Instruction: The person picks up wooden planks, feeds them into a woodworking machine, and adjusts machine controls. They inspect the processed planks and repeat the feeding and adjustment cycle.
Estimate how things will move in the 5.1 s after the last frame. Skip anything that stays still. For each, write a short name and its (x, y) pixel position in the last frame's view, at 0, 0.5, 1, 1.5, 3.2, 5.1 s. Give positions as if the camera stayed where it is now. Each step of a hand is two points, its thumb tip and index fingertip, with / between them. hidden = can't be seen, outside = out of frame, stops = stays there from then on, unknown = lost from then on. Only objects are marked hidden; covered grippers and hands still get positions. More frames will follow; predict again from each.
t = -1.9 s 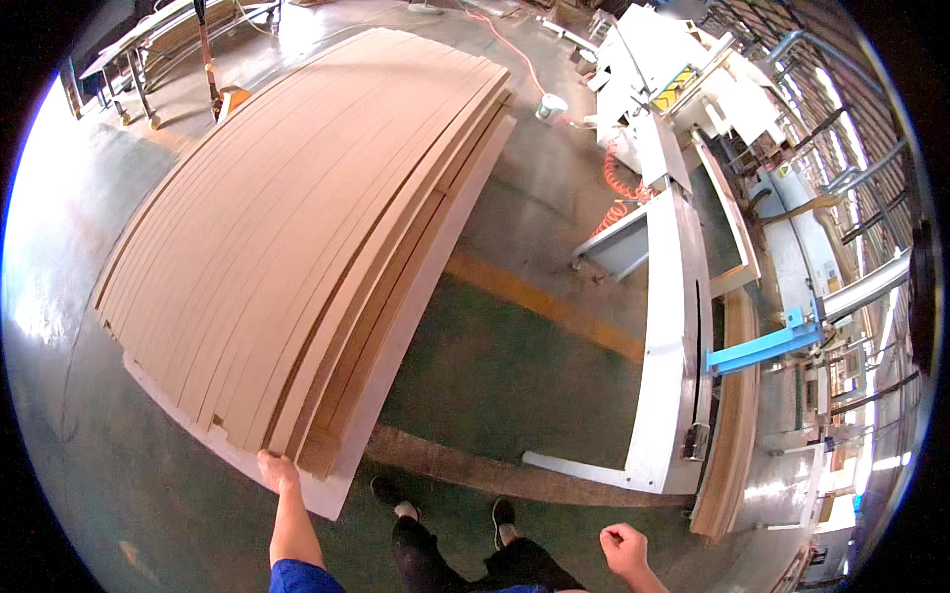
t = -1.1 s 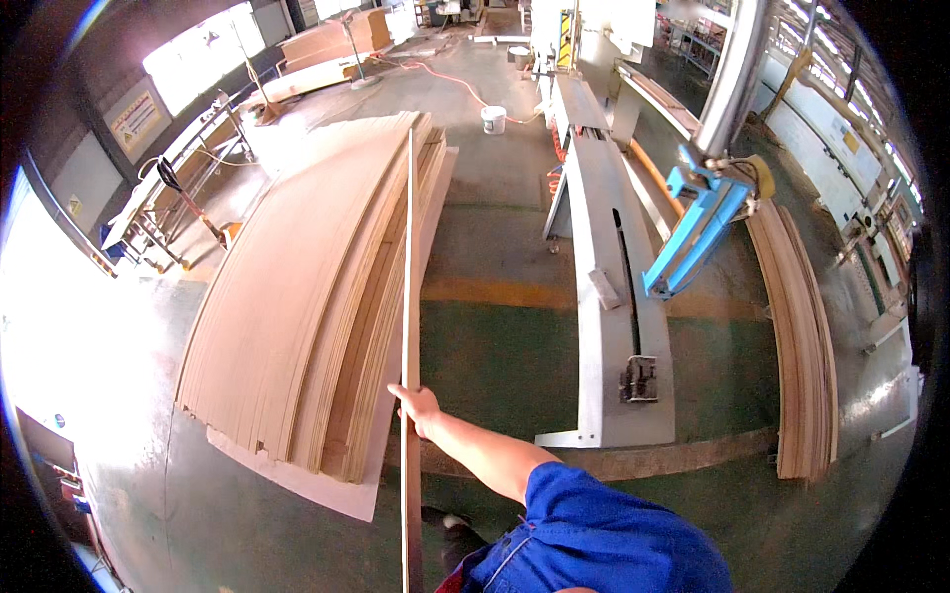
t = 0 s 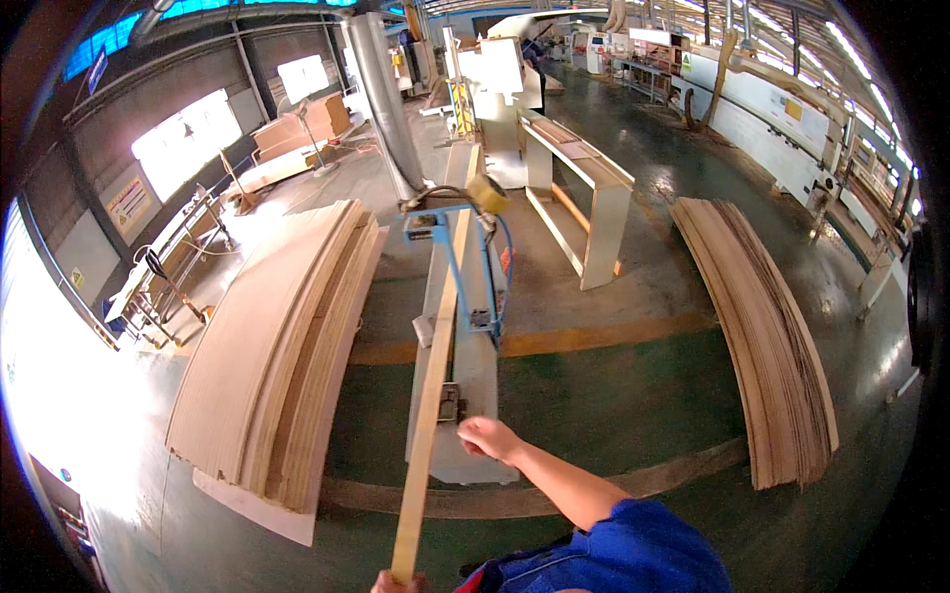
long wooden plank: (442, 334) (461, 294) (473, 241) (471, 220) (488, 156) (516, 112)
left hand: (404, 573)/(401, 585) (447, 528)/(428, 536) (458, 444)/(455, 457) (512, 385)/(495, 377) (480, 215)/(466, 213) (628, 188)/(627, 193)
right hand: (460, 431)/(463, 441) (701, 491)/(705, 496) (654, 341)/(655, 345) (661, 322)/(662, 326) (662, 324)/(659, 330) (679, 160)/(679, 161)

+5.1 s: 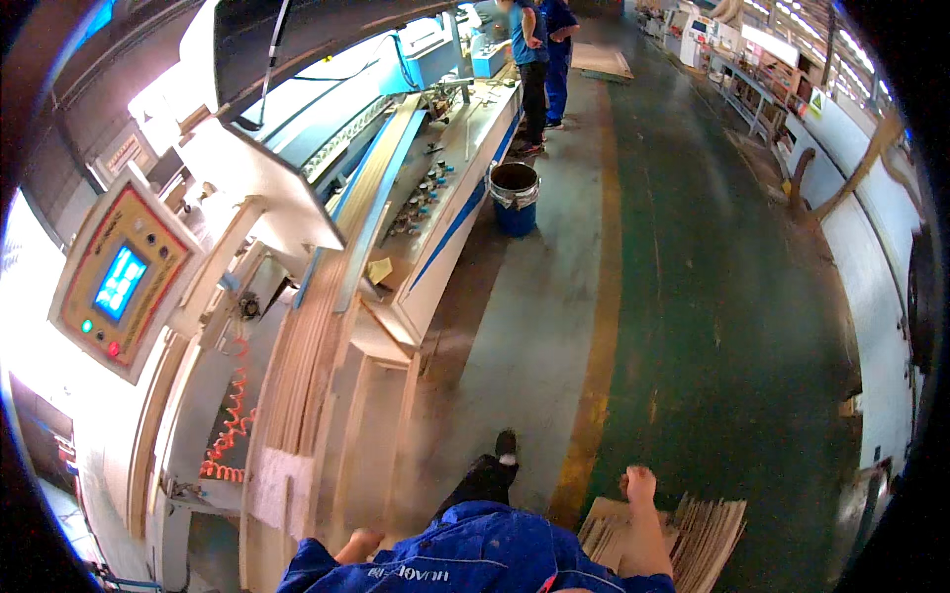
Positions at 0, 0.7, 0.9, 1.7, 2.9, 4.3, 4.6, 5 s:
left hand: (383, 546)/(382, 546) (463, 229)/(459, 233) (464, 256)/(459, 264) (482, 134)/(476, 139) (455, 162)/(453, 167) (462, 168)/(475, 174) stops
right hand: (624, 472)/(622, 474) (644, 354)/(643, 361) (644, 279)/(644, 285) (534, 124)/(537, 126) (489, 119)/(497, 127) stops

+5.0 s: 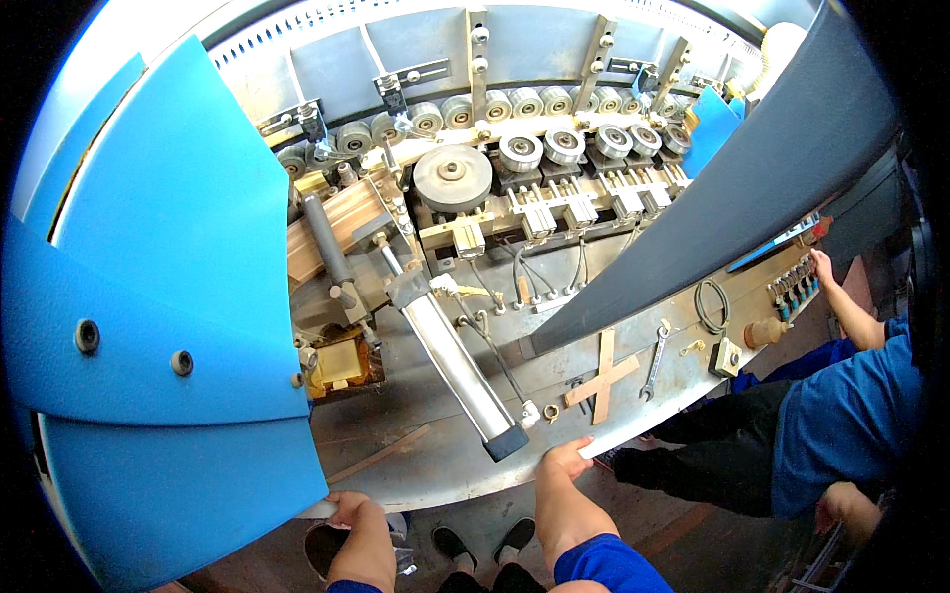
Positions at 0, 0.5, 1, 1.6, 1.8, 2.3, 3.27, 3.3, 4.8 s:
left hand: (325, 495)/(337, 517) (324, 496)/(337, 518) (325, 498)/(331, 518) (461, 387)/(443, 354) (474, 191)/(460, 164) (462, 164)/(449, 139) (465, 147)/(448, 124) (465, 166)/(444, 144) (460, 405)/(408, 385)
right hand: (592, 436)/(581, 460) (592, 437)/(581, 459) (593, 436)/(582, 460) (577, 441)/(575, 453) (585, 444)/(585, 450) (582, 451)/(586, 455) (583, 449)/(586, 454) (583, 449)/(586, 454) (673, 410)/(652, 431)

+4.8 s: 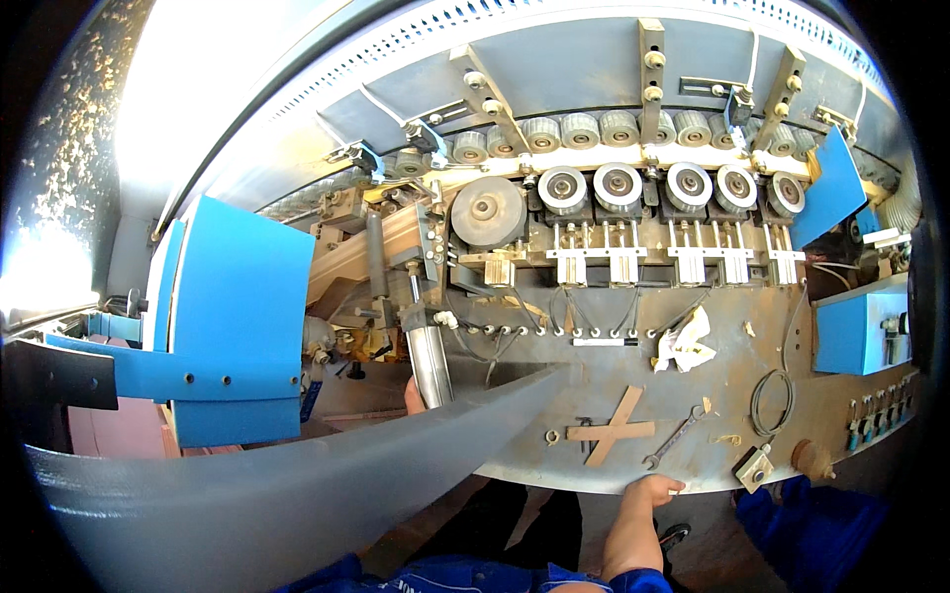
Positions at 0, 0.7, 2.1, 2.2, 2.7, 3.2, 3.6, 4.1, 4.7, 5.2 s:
left hand: (458, 405)/(428, 375) (459, 397)/(422, 366) (438, 403)/(423, 385) (439, 402)/(421, 382) (440, 406)/(421, 384) (435, 403)/(416, 376) (436, 404)/(417, 375) (434, 402)/(418, 377) (445, 405)/(429, 380) (432, 400)/(412, 371)

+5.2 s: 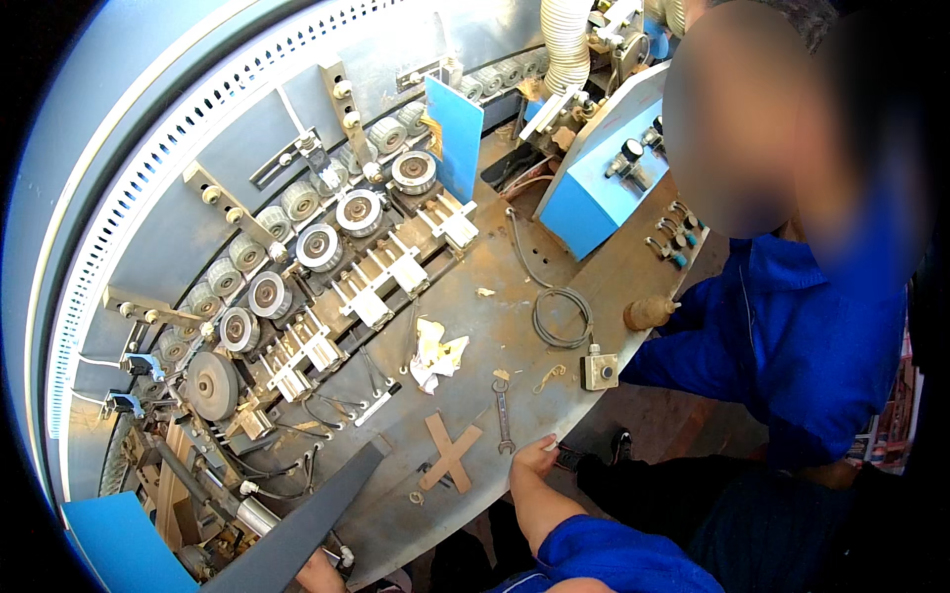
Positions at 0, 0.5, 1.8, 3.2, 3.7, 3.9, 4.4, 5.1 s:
left hand: (309, 546)/(277, 536) (310, 546)/(279, 535) (317, 544)/(285, 535) (281, 517)/(252, 511) (446, 590)/(437, 585) (505, 543)/(491, 535) (614, 439)/(591, 435) (652, 311)/(647, 321)
right hand: (553, 436)/(552, 448) (554, 436)/(554, 447) (553, 436)/(551, 448) (569, 515)/(562, 522) (642, 490)/(637, 495) (674, 479)/(667, 485) (733, 390)/(728, 395) (715, 224)/(713, 225)

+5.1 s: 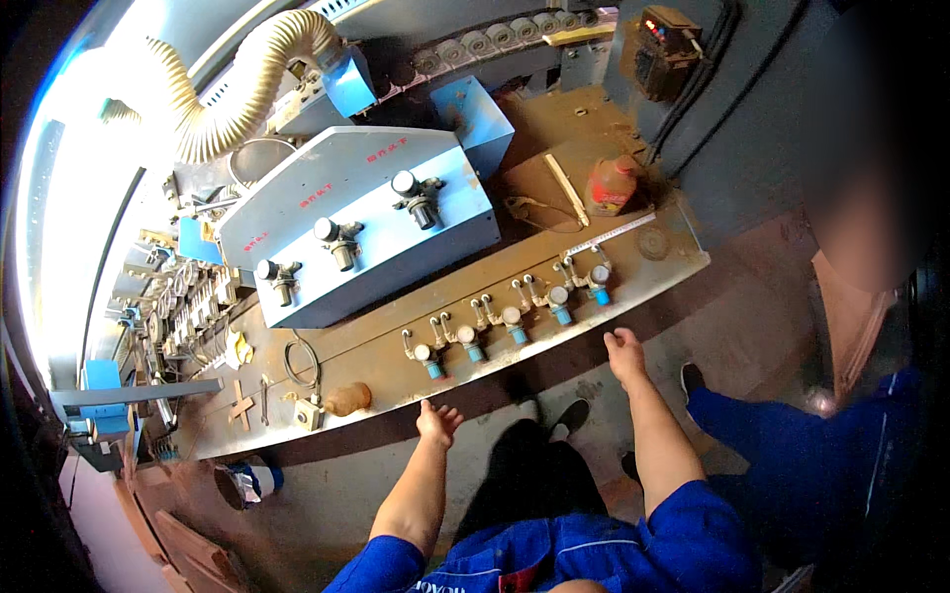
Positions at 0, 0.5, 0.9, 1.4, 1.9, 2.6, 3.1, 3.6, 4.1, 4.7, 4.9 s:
right hand: (605, 336)/(613, 333) (599, 301)/(595, 309) (594, 306)/(603, 302) stops

